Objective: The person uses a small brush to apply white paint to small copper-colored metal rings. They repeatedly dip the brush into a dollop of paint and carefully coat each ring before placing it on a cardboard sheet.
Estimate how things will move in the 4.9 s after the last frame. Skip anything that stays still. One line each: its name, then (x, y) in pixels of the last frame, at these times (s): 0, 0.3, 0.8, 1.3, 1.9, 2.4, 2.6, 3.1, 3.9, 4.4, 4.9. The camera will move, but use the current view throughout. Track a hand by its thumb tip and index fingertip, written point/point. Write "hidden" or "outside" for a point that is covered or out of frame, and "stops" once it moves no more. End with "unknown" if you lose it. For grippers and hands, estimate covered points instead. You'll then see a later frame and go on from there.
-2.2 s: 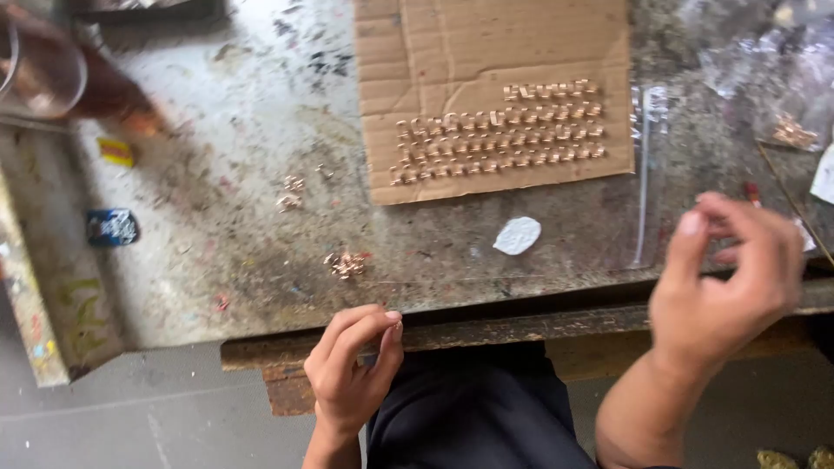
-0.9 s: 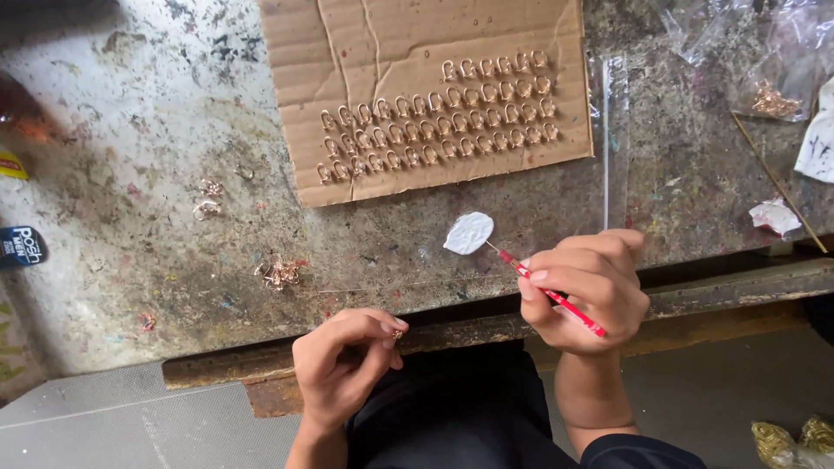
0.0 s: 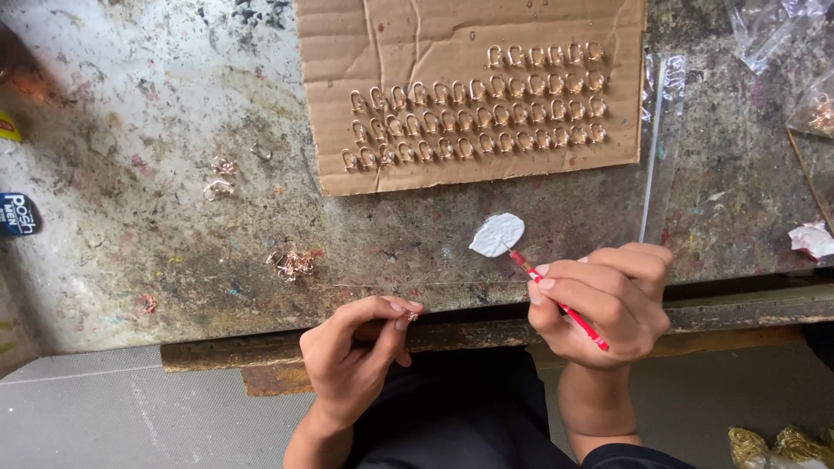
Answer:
small red brush: (558, 300) (554, 296) (553, 301) (573, 313) (477, 353) (469, 350) stops
right hand: (535, 285)/(545, 285) (531, 285)/(541, 282) (531, 291)/(542, 286) (555, 300)/(570, 295) (433, 327)/(445, 333) (428, 328)/(440, 333) stops

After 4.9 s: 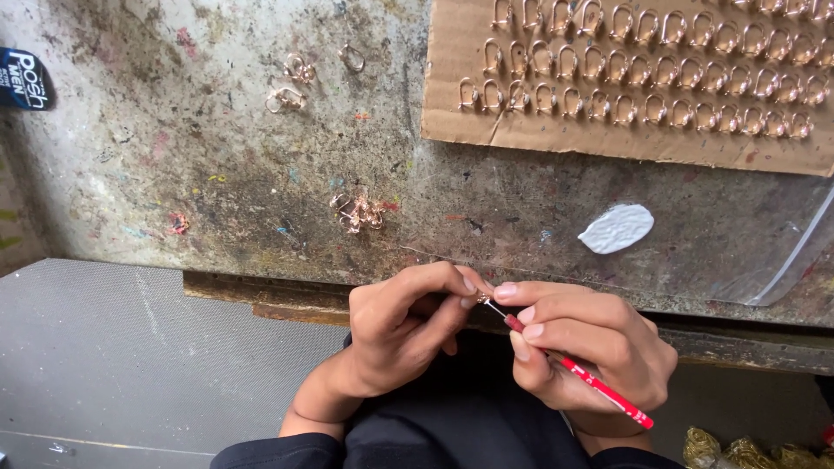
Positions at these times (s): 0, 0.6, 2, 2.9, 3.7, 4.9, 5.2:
small red brush: (573, 367) (574, 366) (571, 368) (571, 366) (570, 366) (675, 325) (667, 321)
right hand: (518, 329)/(533, 331) (516, 329)/(535, 331) (514, 330)/(533, 334) (514, 327)/(532, 329) (515, 328)/(534, 329) (629, 267)/(637, 281) (622, 264)/(629, 276)

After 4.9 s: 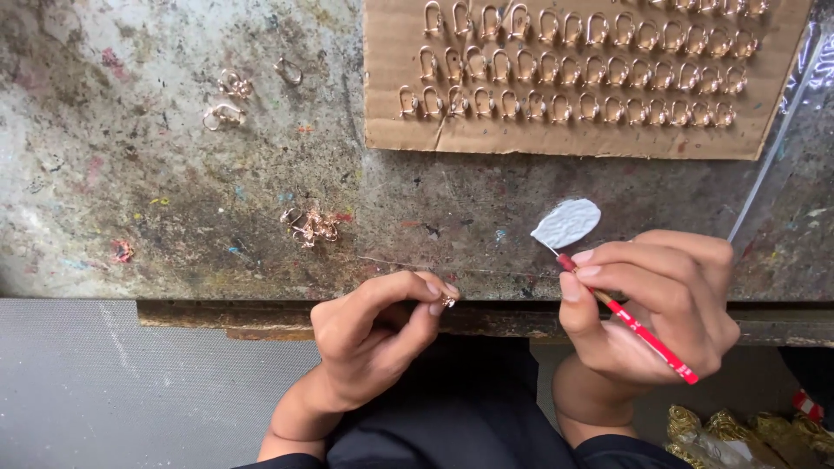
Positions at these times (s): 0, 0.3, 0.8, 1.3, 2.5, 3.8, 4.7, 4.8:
small red brush: (622, 314) (615, 311) (540, 366) (529, 360) stops
right hand: (575, 261)/(586, 274) (569, 259)/(579, 270) (477, 333)/(498, 332) (473, 324)/(486, 328) (470, 329)/(486, 326) stops

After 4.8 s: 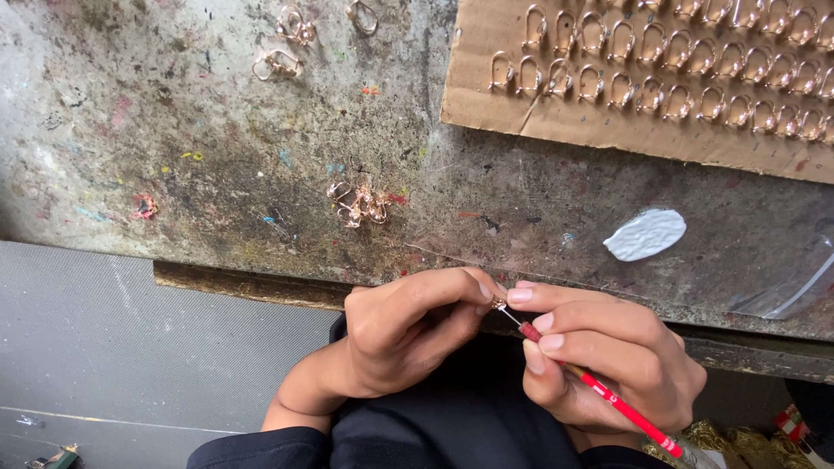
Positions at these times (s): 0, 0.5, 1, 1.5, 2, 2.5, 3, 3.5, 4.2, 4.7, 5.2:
small red brush: (594, 384) (595, 385) (592, 386) (594, 385) (593, 384) (595, 383) (595, 385) (631, 427) (680, 435) (683, 428) (697, 431)
small copper-colored ring: (499, 302) (500, 303) (498, 303) (498, 303) (496, 304) (497, 304) (496, 305) (498, 322) (502, 398) (654, 156) outside
left hand: (478, 307)/(480, 292) (477, 305)/(480, 292) (476, 305)/(479, 292) (474, 306)/(478, 292) (473, 304)/(476, 294) (473, 302)/(476, 291) (473, 305)/(477, 292) (478, 319)/(488, 313) (473, 386)/(496, 408) outside outside
right hand: (527, 345)/(551, 339) (529, 345)/(553, 339) (528, 346)/(550, 343) (532, 345)/(554, 339) (531, 344)/(551, 341) (533, 342)/(554, 339) (533, 345)/(554, 342) (577, 391)/(604, 387) (642, 396)/(656, 390) (645, 386)/(658, 383) (657, 382)/(667, 386)

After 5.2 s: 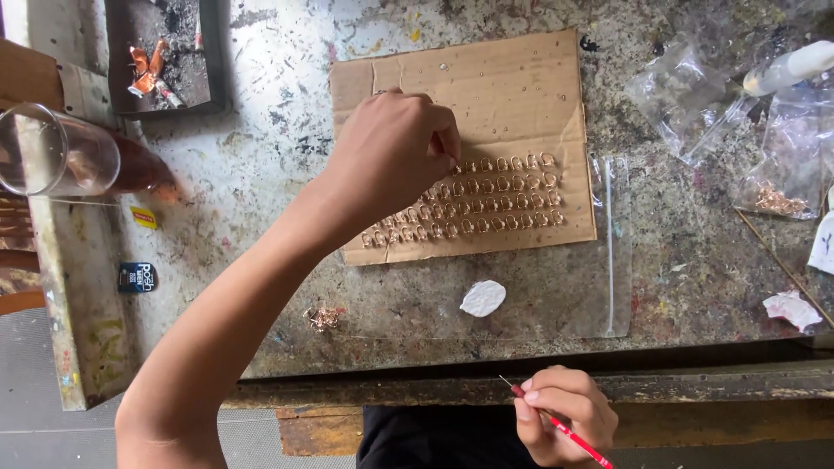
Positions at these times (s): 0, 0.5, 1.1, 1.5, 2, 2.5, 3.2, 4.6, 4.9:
small red brush: (559, 426) (556, 424) (556, 423) (557, 420) (559, 414) (556, 416) (555, 415) (516, 365) (518, 365)
left hand: (443, 150)/(454, 156) (442, 155)/(451, 161) (439, 154)/(450, 165) (432, 146)/(447, 165) (344, 302)/(334, 269) (308, 333)/(312, 323) (299, 340)/(291, 339) (403, 388)/(401, 396) (400, 392)/(400, 394)
right hand: (523, 396)/(532, 397) (523, 398)/(532, 397) (523, 396)/(533, 395) (522, 393)/(535, 393) (524, 387)/(547, 387) (526, 385)/(547, 389) (523, 388)/(547, 390) (495, 343)/(505, 352) (498, 342)/(508, 351)

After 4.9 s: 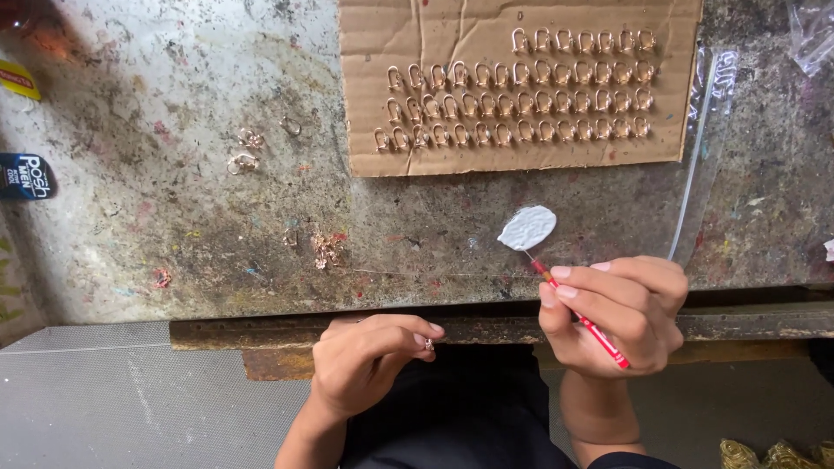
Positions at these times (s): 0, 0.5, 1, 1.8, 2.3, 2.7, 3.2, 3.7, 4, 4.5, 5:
small red brush: (577, 313) (576, 311) (601, 329) (500, 352) (492, 347) stops
small copper-colored ring: (429, 344) (431, 340) (420, 323) (414, 308) stops
left hand: (420, 340)/(420, 343) (437, 349)/(418, 330) (408, 321)/(408, 324) (405, 308)/(399, 302) (401, 306)/(398, 304) stops
right hand: (551, 285)/(564, 296) (549, 286)/(564, 296) (572, 305)/(600, 310) (442, 326)/(459, 325) (437, 325)/(454, 325) stops

